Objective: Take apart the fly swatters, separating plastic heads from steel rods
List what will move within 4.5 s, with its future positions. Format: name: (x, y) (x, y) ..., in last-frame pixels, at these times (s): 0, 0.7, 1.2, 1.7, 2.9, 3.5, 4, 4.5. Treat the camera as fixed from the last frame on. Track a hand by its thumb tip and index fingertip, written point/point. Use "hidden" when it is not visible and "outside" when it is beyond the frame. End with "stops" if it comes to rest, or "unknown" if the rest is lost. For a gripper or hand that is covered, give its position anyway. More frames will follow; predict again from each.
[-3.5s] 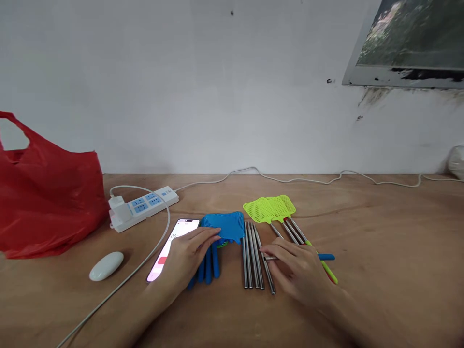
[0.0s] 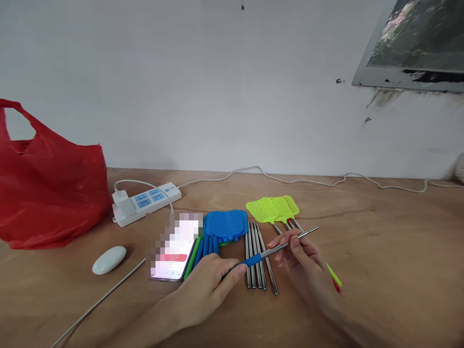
steel rod: (289, 243) (299, 228) (293, 250) (290, 262) (290, 258) (279, 272) (265, 249) (254, 258)
blue handle grip: (246, 264) (236, 291) (227, 256) (223, 254) (230, 257) (230, 264) stops
left hand: (249, 265)/(228, 288) (241, 309)/(234, 317) (234, 241)/(233, 232) (228, 238)/(223, 230) (226, 243)/(225, 248) (235, 255)/(239, 246) (234, 252)/(229, 261) (239, 259)/(230, 268)
right hand: (290, 237)/(284, 245) (306, 196)/(309, 222) (293, 211)/(302, 232) (286, 218)/(295, 235) (276, 229)/(270, 234) (266, 269)/(263, 281) (267, 251)/(265, 253) (259, 260)/(257, 264)

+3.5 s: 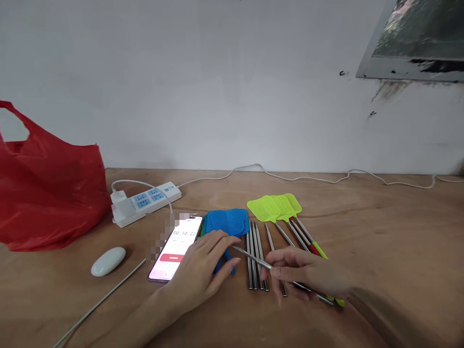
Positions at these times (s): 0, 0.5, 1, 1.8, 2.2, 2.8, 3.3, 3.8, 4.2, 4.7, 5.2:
steel rod: (281, 274) (267, 249) (255, 259) (256, 253) (257, 254) (260, 278) (270, 277) (267, 262) (271, 265) (273, 274) (265, 274)
left hand: (235, 256)/(239, 247) (234, 253)/(229, 262) (239, 260)/(230, 270) (240, 252)/(228, 272) (232, 259)/(221, 278) (236, 276)/(236, 291) (237, 275)/(229, 295) (243, 269)/(237, 276) (235, 266)/(229, 278) (223, 269)/(217, 287) (214, 282)/(211, 295)
right hand: (268, 271)/(264, 284) (269, 252)/(267, 254) (260, 261)/(259, 265) (260, 255)/(269, 260) (265, 256)/(273, 264) (267, 283)/(266, 290) (272, 277)/(279, 290) (268, 265)/(275, 274) (277, 267)/(283, 282) (274, 276)/(275, 285) (298, 275)/(298, 280)

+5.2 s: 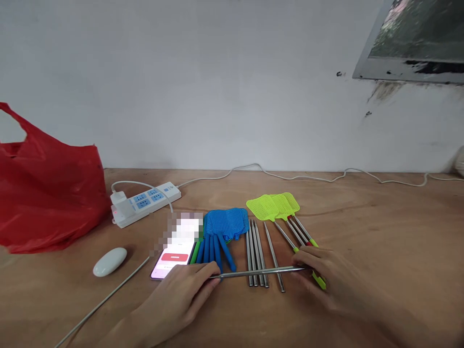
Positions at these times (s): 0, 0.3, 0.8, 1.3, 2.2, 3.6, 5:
steel rod: (265, 272) (270, 275) (270, 281) (272, 278) (279, 247) (266, 256) (263, 252)
steel rod: (274, 256) (274, 256) (274, 256) (274, 256) (274, 256) (269, 254) (265, 251)
left hand: (216, 280)/(212, 293) (220, 287)/(211, 304) (232, 280)/(227, 297) (231, 280)/(219, 298) (235, 259)/(238, 249) (239, 280)/(259, 265) (247, 287)/(253, 262)
right hand: (296, 272)/(296, 277) (300, 272)/(297, 275) (275, 283)/(280, 288) (282, 277)/(282, 283) (281, 253)/(281, 260) (271, 251)/(261, 247) (267, 294)/(259, 249)

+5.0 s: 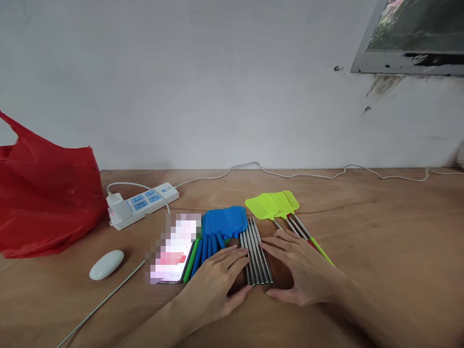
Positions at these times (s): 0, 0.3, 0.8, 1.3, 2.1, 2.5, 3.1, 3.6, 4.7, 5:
lime green swatter head: (262, 206) (262, 206) (262, 206) (262, 206) (262, 206) (261, 205) (252, 201) (245, 226) (223, 233) (246, 262)
steel rod: (279, 226) (279, 226) (279, 226) (279, 226) (284, 233) (285, 234) (290, 242) (296, 271) (292, 272) (296, 266)
lime green handle grip: hidden hidden hidden hidden (314, 271) (316, 274) (336, 293) (350, 315) (334, 318) (332, 318)
left hand: (247, 288)/(252, 262) (244, 285)/(252, 262) (246, 285)/(252, 262) (242, 285)/(252, 262) (247, 285)/(254, 264) (244, 281)/(254, 264) (239, 272)/(248, 261) (225, 242)/(226, 255) (221, 234)/(210, 228) (240, 255)/(230, 237)
right hand: (267, 294)/(258, 248) (272, 287)/(260, 255) (267, 281)/(258, 254) (262, 280)/(256, 251) (287, 235)/(288, 237) (290, 236)/(293, 242) (279, 230)/(272, 224) (270, 247)/(272, 265) (267, 245)/(275, 268) (263, 251)/(271, 261)

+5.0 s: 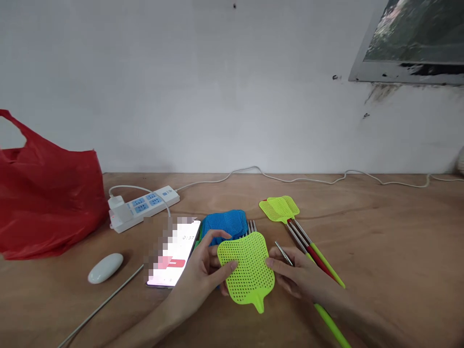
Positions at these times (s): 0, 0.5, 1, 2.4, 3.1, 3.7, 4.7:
lime green swatter head: (246, 268) (244, 242) (228, 224) (237, 225) stops
steel rod: (295, 272) (299, 265) (300, 264) (297, 256) (301, 246) (297, 238) (298, 245)
lime green handle grip: (333, 327) (325, 321) (321, 321) (309, 314) (321, 307) (271, 282) (225, 255)
left hand: (240, 260)/(230, 241) (239, 260)/(237, 258) (227, 248)/(231, 233) (230, 263)/(231, 270) (229, 266)/(231, 273) (233, 270)/(238, 280) (231, 259)/(226, 246)
right hand: (263, 256)/(271, 266) (271, 243)/(266, 247) (273, 241)/(263, 254) (272, 240)/(278, 250) (293, 225)/(289, 237) (299, 226)/(293, 234) (301, 219)/(296, 227)

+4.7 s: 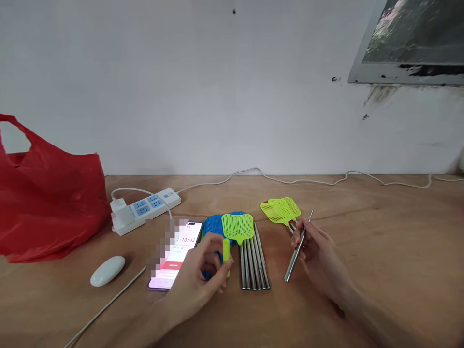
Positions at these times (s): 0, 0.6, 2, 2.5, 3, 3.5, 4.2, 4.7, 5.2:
steel rod: (299, 246) (293, 257) (288, 267) (298, 267) (295, 264) (294, 266) (291, 270) (259, 286) (255, 280)
left hand: (233, 261)/(227, 248) (227, 248)/(219, 231) (229, 255)/(233, 256) (230, 258)/(235, 261) (231, 261)/(235, 267) (232, 261)/(236, 268) (230, 259)/(237, 260) (243, 280)/(245, 279) (236, 274)/(235, 292)
right hand: (302, 221)/(297, 228) (291, 225)/(287, 235) (284, 231)/(276, 241) (278, 234)/(271, 245) (273, 239)/(264, 243) (273, 240)/(263, 247) (266, 251)/(266, 261) (258, 297)/(258, 305) (254, 282)/(253, 293)

